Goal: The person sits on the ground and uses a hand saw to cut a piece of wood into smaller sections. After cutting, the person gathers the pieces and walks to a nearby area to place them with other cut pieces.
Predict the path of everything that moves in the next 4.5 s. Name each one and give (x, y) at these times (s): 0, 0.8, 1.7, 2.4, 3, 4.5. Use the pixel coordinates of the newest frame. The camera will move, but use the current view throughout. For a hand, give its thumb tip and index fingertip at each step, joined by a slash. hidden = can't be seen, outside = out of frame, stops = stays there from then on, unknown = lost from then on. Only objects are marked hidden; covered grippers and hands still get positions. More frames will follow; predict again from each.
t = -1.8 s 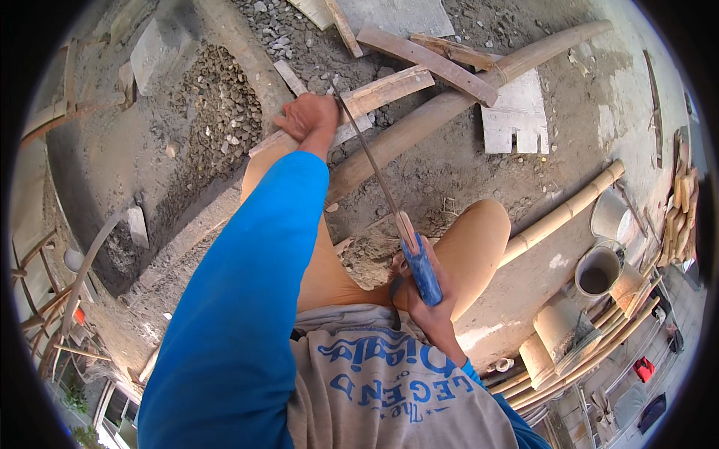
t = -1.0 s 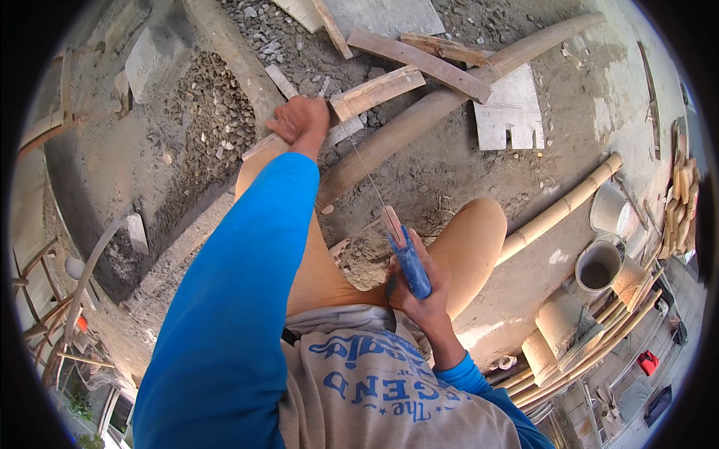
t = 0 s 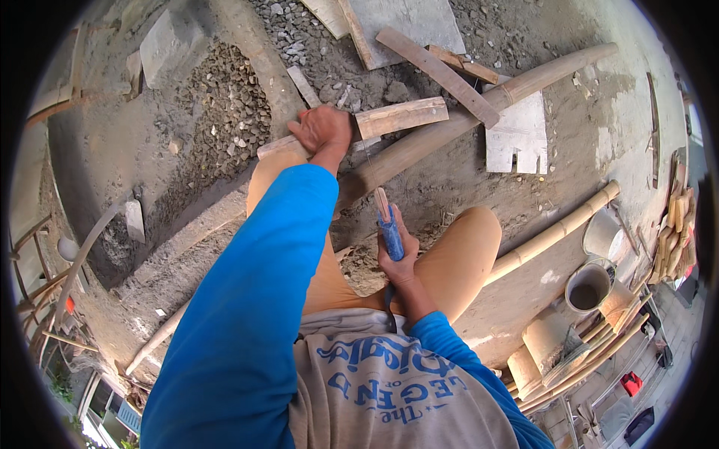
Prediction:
hand saw with blue handle: (379, 193) (544, 120) (513, 186) (521, 193) (513, 194) (429, 172)
pale wooden batten: (355, 126) (384, 126) (348, 118) (350, 107) (362, 115) (352, 119)
left hand: (338, 110)/(335, 123) (343, 111)/(341, 120) (341, 143)/(335, 104) (329, 116)/(328, 111) (343, 111)/(340, 113) (353, 110)/(336, 114)
right hand: (384, 233)/(396, 202) (494, 270)/(563, 191) (491, 223)/(516, 203) (497, 232)/(520, 212) (491, 234)/(516, 212) (427, 232)/(448, 197)

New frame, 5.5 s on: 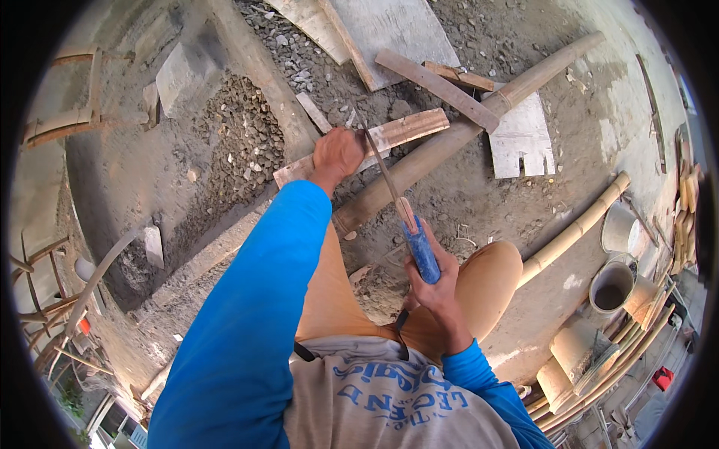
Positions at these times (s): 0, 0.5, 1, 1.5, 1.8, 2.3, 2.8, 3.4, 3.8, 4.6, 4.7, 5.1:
hand saw with blue handle: (398, 199) (403, 209) (404, 208) (406, 218) (408, 222) (407, 230) (396, 207) (403, 228) (403, 232) (394, 206) (406, 226) (406, 230)
right hand: (412, 260)/(422, 218) (415, 271)/(424, 229) (416, 274)/(424, 233) (418, 282)/(425, 243) (422, 281)/(429, 244) (412, 288)/(421, 261) (406, 271)/(416, 231) (412, 293)/(423, 251) (409, 291)/(421, 258) (412, 267)/(422, 227) (412, 277)/(423, 236) (413, 275)/(423, 233)

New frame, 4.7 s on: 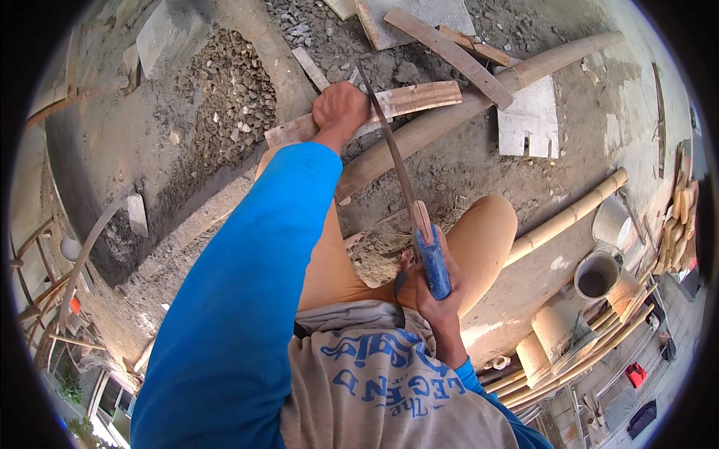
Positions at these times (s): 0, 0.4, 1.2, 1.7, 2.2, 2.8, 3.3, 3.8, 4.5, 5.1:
hand saw with blue handle: (411, 202) (411, 206) (412, 211) (397, 119) (404, 180) (398, 155) (393, 121) (413, 217) (396, 196) (414, 220)
pale wooden batten: (370, 108) (371, 108) (371, 105) (379, 107) (371, 107) (374, 106) (377, 105) (373, 108) (356, 104) (372, 110)
left hand: (357, 100)/(350, 104) (360, 98)/(351, 103) (355, 102)/(347, 106) (365, 104)/(357, 109) (354, 103)/(351, 110) (358, 100)/(352, 107) (362, 97)/(356, 107) (348, 86)/(345, 99) (329, 84)/(325, 98) (353, 89)/(352, 107)
right hand: (414, 256)/(428, 214) (415, 254)/(429, 211) (416, 263)/(427, 220) (408, 209)/(416, 169) (414, 240)/(424, 195) (412, 227)/(419, 184) (411, 206)/(417, 166) (418, 263)/(427, 220) (412, 257)/(417, 218) (416, 261)/(427, 224)

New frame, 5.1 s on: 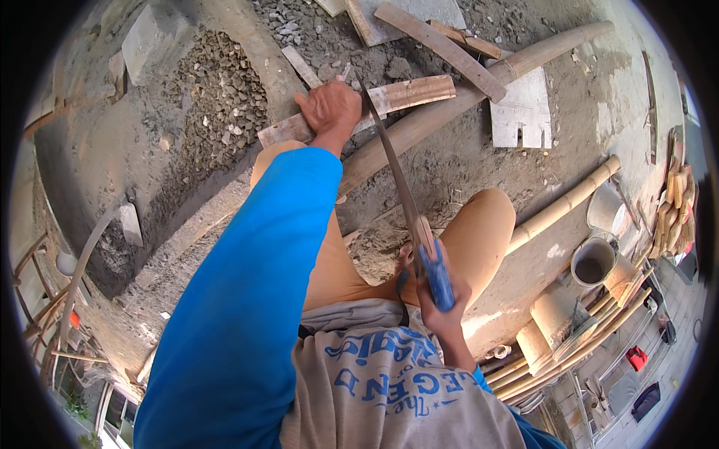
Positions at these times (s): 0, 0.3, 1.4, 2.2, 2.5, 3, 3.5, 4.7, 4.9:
hand saw with blue handle: (412, 214) (399, 171) (388, 138) (414, 206) (391, 129) (399, 147) (524, 185) (535, 169) (534, 167)
pale wooden batten: (363, 104) (363, 101) (361, 91) (357, 88) (354, 87) (349, 80) (336, 71) (269, 168) (242, 186)
left hand: (342, 84)/(342, 102) (345, 82)/(341, 95) (340, 73)/(332, 83) (335, 83)/(334, 91) (338, 80)/(332, 84) (329, 73)/(318, 79) (319, 62)/(306, 71) (248, 215)/(226, 194) (256, 210)/(230, 193)
right hand: (417, 255)/(426, 218) (410, 226)/(420, 188) (398, 193)/(408, 161) (424, 265)/(435, 228) (407, 191)/(413, 150) (410, 207)/(416, 166) (505, 236)/(527, 213) (522, 200)/(520, 205) (522, 198)/(524, 194)

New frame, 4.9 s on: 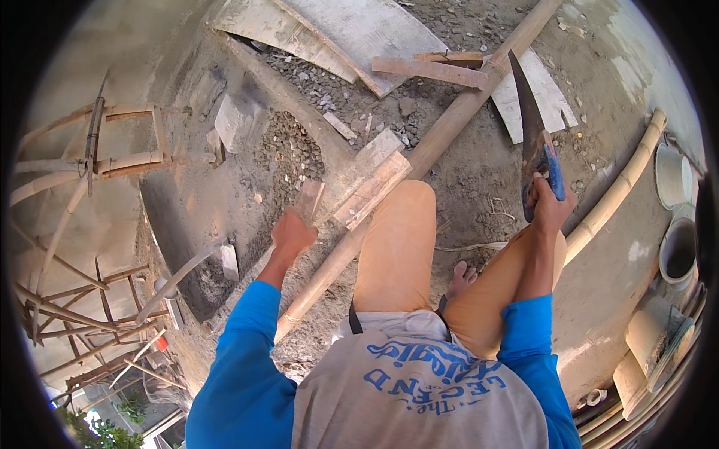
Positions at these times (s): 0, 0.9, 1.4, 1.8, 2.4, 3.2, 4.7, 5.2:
hand saw with blue handle: (535, 137) (540, 133) (540, 136) (551, 139) (577, 144) (571, 136) (518, 134) (502, 135)
pale wooden batten: (303, 213) (367, 184) (381, 174) (386, 173) (428, 95) (429, 110) (371, 152) (380, 144)
short pale wood piece: (373, 191) (373, 191) (386, 174) (418, 176) (499, 101) (490, 107) (357, 84) (303, 116)
flat reddish-brown plank: (430, 71) (430, 71) (430, 71) (430, 71) (430, 71) (427, 88) (411, 166) (415, 167)
left hand: (314, 231)/(295, 219) (381, 187)/(373, 165) (383, 194)/(376, 162) (390, 194)/(384, 160) (427, 108)/(431, 91) (425, 122)/(435, 107) (357, 140)/(370, 129) (368, 132)/(385, 126)
right hand: (538, 173)/(540, 169) (534, 175)/(545, 157) (532, 172)/(541, 157) (535, 176)/(548, 159) (538, 184)/(554, 168) (537, 186)/(553, 170) (512, 188)/(535, 168) (506, 188)/(531, 170)

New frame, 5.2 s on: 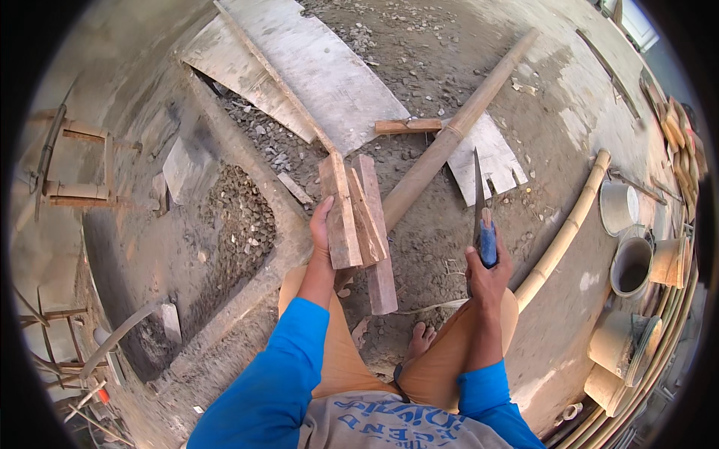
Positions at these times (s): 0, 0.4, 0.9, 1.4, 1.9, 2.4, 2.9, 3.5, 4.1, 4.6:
hand saw with blue handle: (482, 210) (467, 214) (481, 208) (508, 218) (465, 225) (439, 217) (417, 233) stops
pale wooden batten: (339, 211) (335, 210) (330, 208) (339, 212) (329, 209) (316, 216) (262, 271) (243, 301) (195, 414) hidden
short pale wood piece: (366, 217) (362, 212) (354, 212) (360, 221) (349, 215) (340, 218) (293, 262) (272, 290) (225, 421) hidden
flat reddish-brown plank: (376, 236) (375, 230) (370, 231) (374, 241) (363, 234) (357, 233) (297, 253) (265, 286) outside hidden
orange-brown wood block with nails: (408, 126) (408, 126) (408, 126) (408, 126) (408, 126) (408, 126) (406, 125) (366, 98) (420, 79) hidden
left hand: (328, 198)/(345, 191) (320, 195)/(340, 186) (312, 191)/(332, 182) (325, 193)/(344, 185) (312, 191)/(330, 184) (296, 199)/(315, 187) (233, 264)/(251, 242) (213, 294)/(235, 265) (168, 391)/(191, 365) unknown
right hand: (467, 252)/(488, 232) (454, 257)/(481, 231) (440, 264)/(467, 220) (429, 262)/(460, 222) (402, 278)/(415, 247) (396, 253)/(405, 242) (414, 125)/(416, 115) (387, 82)/(394, 91) (454, 29)/(409, 45) unknown

